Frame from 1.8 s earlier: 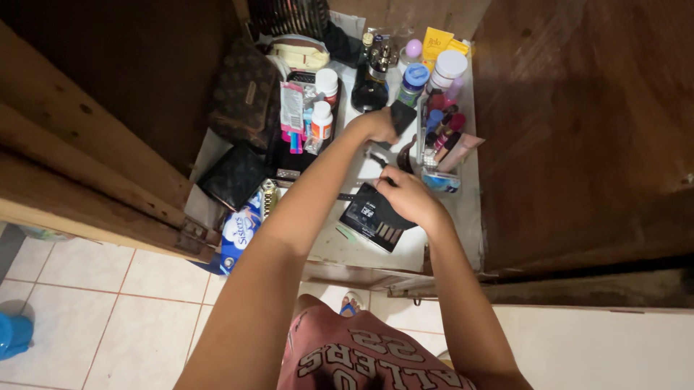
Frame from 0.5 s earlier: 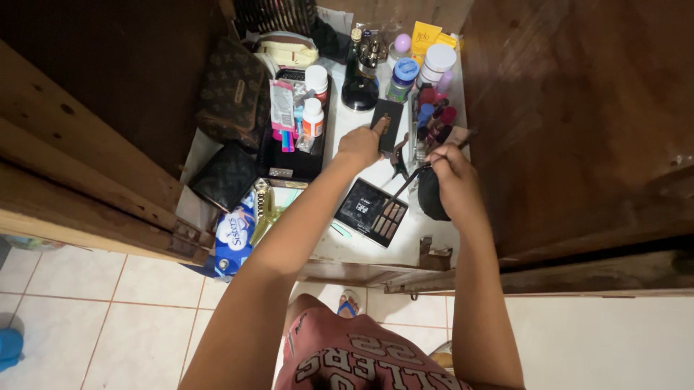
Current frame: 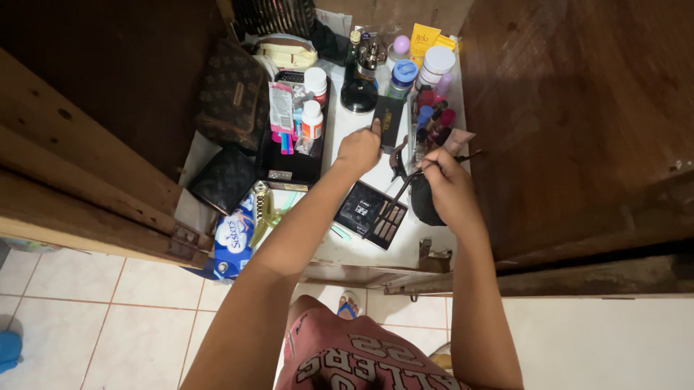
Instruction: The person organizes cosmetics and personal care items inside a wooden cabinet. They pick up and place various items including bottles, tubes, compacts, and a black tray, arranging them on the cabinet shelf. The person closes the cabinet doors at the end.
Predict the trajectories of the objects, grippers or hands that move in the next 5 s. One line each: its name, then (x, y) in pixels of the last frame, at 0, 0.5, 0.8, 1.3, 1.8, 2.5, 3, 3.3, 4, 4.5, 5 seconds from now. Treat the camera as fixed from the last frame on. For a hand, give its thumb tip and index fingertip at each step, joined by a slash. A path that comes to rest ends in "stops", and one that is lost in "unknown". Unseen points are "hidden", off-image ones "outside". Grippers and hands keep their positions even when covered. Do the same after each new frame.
black wristwatch: (418, 173) (413, 180) (414, 180) (414, 181) (406, 180) (367, 161) (368, 145) (371, 141) (377, 128) (387, 115) (397, 110)
round black coin pouch: (428, 202) (423, 208) (423, 210) (425, 208) (410, 205) (373, 153) (393, 132) (405, 147) (386, 178) (389, 164) (389, 194)
brown hair clip: (398, 159) (398, 159) (396, 159) (378, 150) (367, 138) (346, 136) (352, 135) (356, 122) (363, 93) (370, 95) (385, 86)
left hand: (377, 149)/(373, 119) (389, 158)/(379, 143) (401, 164)/(387, 166) (376, 156)/(367, 155) (365, 141)/(361, 140) (354, 147)/(355, 144) (356, 145)/(353, 143) (358, 133)/(350, 125) (372, 107)/(365, 96) (381, 109)/(377, 108) (392, 98)/(386, 101)
right hand: (427, 163)/(422, 165) (418, 171)/(414, 173) (420, 175)/(417, 175) (422, 173)/(417, 173) (401, 173)/(402, 169) (353, 140)/(367, 141) (389, 108)/(392, 101) (406, 118)/(412, 110) (384, 145)/(390, 136) (388, 129)/(385, 129) (390, 163)/(399, 157)

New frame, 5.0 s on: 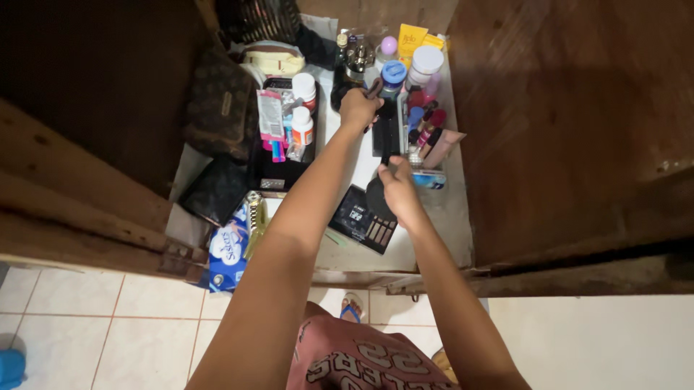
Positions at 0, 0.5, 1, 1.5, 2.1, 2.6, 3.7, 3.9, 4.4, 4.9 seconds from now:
round black coin pouch: (382, 198) (399, 184) (423, 160) (422, 175) (439, 177) (420, 265) (384, 250) (384, 250) (384, 250) (357, 255)
brown hair clip: (373, 90) (370, 86) (354, 139) (359, 124) (365, 137) stops
black eyeshadow palette: (363, 220) (363, 220) (363, 220) (363, 220) (369, 222) (385, 216) (378, 191) stops
crumpled clear plastic wrapper: hidden hidden (414, 213) (414, 213) (414, 213) (414, 213) (395, 206) (395, 206) (407, 198) (418, 220)
left hand: (381, 101)/(375, 104) (377, 90)/(366, 90) (361, 140)/(355, 134) (370, 126)/(355, 122) (386, 245)/(352, 199) (387, 251)/(391, 196) (379, 170)/(369, 156) (393, 149)/(385, 157) (392, 134)/(376, 136) (288, 219)/(285, 211)
right hand: (382, 167)/(391, 160) (414, 157)/(407, 154) (442, 143)/(436, 138) (430, 157)/(433, 148) (444, 153)/(454, 137) (427, 213)/(419, 207) (398, 211)/(397, 191) (395, 213)/(393, 195) (394, 202)/(401, 185) (363, 255)/(363, 226)

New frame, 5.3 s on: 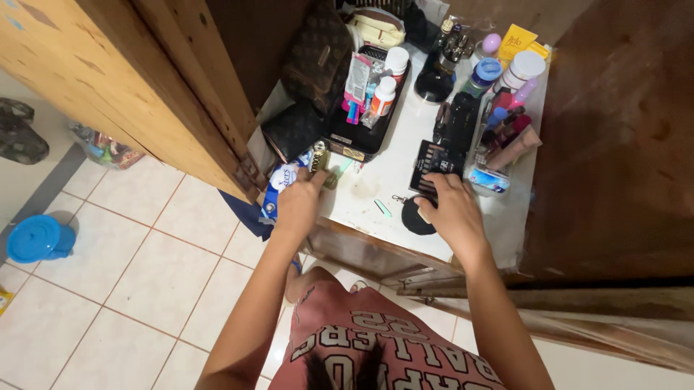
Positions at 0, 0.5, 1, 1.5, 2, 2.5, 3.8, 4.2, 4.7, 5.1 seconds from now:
round black coin pouch: (420, 216) (422, 216) (419, 216) (436, 218) (452, 221) stops
olive translucent hair claw: (330, 178) (330, 181) (422, 129) (421, 124) (421, 119) stops
small mint hair clip: (383, 208) (383, 208) (383, 208) (383, 208) (382, 204) (373, 141) (329, 115) stops
small white ointment tube: hidden hidden hidden hidden hidden hidden (351, 158) (365, 95) (361, 114) (361, 114)
left hand: (316, 190)/(324, 175) (317, 183)/(321, 175) (407, 135)/(416, 109) (426, 106)/(429, 98) (423, 123)/(435, 97) (347, 136)/(344, 115) (336, 155)/(340, 139) (308, 160)/(313, 148) (298, 174)/(303, 164) (302, 166)/(307, 159)
right hand: (418, 202)/(428, 178) (443, 192)/(450, 179) (400, 216)/(398, 200) (427, 218)/(423, 208) (384, 208)/(388, 203) (378, 144)/(379, 142) (359, 183)/(355, 175) (353, 100)/(356, 93) (336, 176)/(329, 168) (335, 179)/(337, 169)

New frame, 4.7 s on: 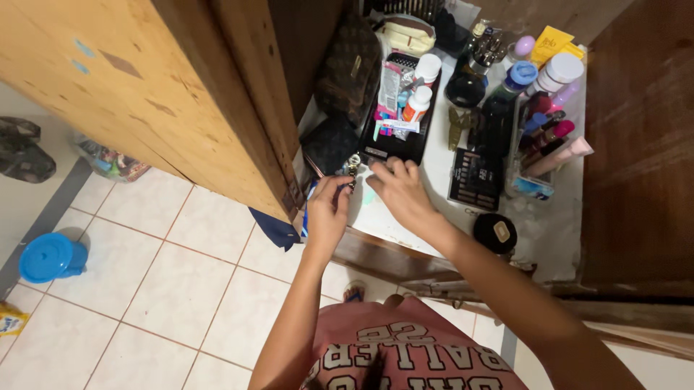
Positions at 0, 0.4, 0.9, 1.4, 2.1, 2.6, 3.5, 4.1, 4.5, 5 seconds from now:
mint folding eyebrow razor: (370, 194) (383, 188) (420, 155) (424, 164) (391, 120) (414, 148) stops
black wallet: (330, 145) (330, 145) (330, 145) (330, 145) (330, 145) (330, 145) (330, 148) (353, 112) (329, 148) (321, 145)
blue and white Sisters packet: (309, 212) (309, 212) (309, 212) (309, 212) (309, 212) (309, 212) (329, 196) (333, 191) (329, 201) (328, 211)
left hand: (346, 187)/(350, 177) (349, 179)/(354, 172) (401, 176)/(401, 155) (413, 159)/(409, 140) (388, 124)/(387, 110) (399, 118)/(398, 102) (329, 218)/(325, 204) (330, 226)/(339, 206) (324, 234)/(329, 213) (315, 245)/(321, 226)
right hand: (379, 189)/(371, 180) (379, 192)/(381, 181) (428, 149)/(431, 149) (432, 167)/(423, 152) (419, 184)/(424, 181) (417, 179)/(416, 175) (352, 159)/(325, 126) (361, 133)/(359, 87) (349, 152)/(328, 125) (346, 144)/(323, 129)

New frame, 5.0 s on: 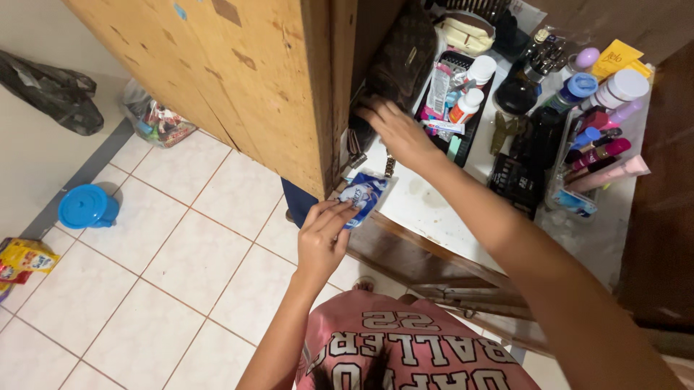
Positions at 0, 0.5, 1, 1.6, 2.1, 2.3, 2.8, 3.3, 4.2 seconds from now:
blue and white Sisters packet: (361, 196) (355, 198) (339, 201) (413, 183) (407, 187) (396, 189) (393, 195) (395, 185) (434, 83)
metal link wristwatch: (389, 165) (389, 170) (387, 148) (493, 131) (484, 119) (477, 125) (481, 119) (491, 116) (488, 126)
left hand: (344, 227)/(354, 209) (326, 213)/(334, 201) (298, 211)/(301, 198) (372, 179)/(377, 171) (368, 187)/(373, 177) (359, 191)/(364, 181) (356, 198)/(360, 188) (360, 192)/(363, 178) (410, 110)/(419, 89)
right hand: (385, 133)/(364, 115) (388, 155)/(383, 152) (383, 165)/(390, 148) (495, 126)/(494, 113) (483, 115)/(481, 103) (479, 122)/(476, 111) (474, 124)/(470, 122) (485, 134)/(483, 123) (448, 162)/(466, 140)

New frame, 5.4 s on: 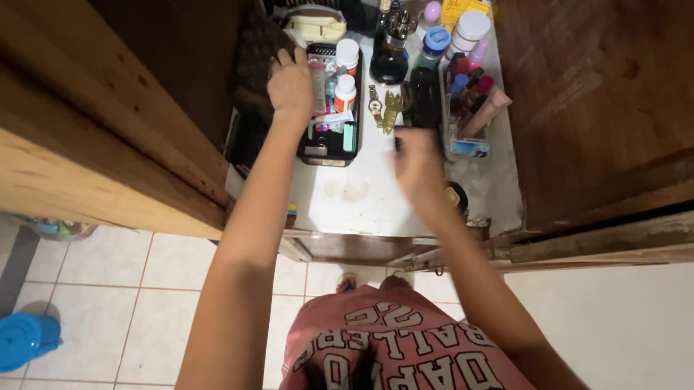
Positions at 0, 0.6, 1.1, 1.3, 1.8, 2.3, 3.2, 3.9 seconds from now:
round black coin pouch: (453, 199) (453, 199) (453, 199) (437, 196) (453, 200) (402, 205) (456, 173) (468, 179)
crumpled clear plastic wrapper: (466, 171) (454, 153) (364, 143) (322, 163) (316, 206) hidden hidden (439, 189)
left hand: (305, 71)/(298, 55) (388, 89)/(382, 75) (379, 142)/(371, 134) (344, 158)/(332, 159) (330, 199)/(329, 194) (404, 200)/(401, 183) (442, 180)/(442, 161) (443, 196)/(455, 179)
right hand: (393, 156)/(399, 141) (456, 163)/(461, 154) (391, 180)/(394, 155) (427, 203)/(427, 181) (455, 207)/(449, 192) (406, 219)/(409, 199) (462, 183)/(471, 176) (459, 212)/(464, 187)

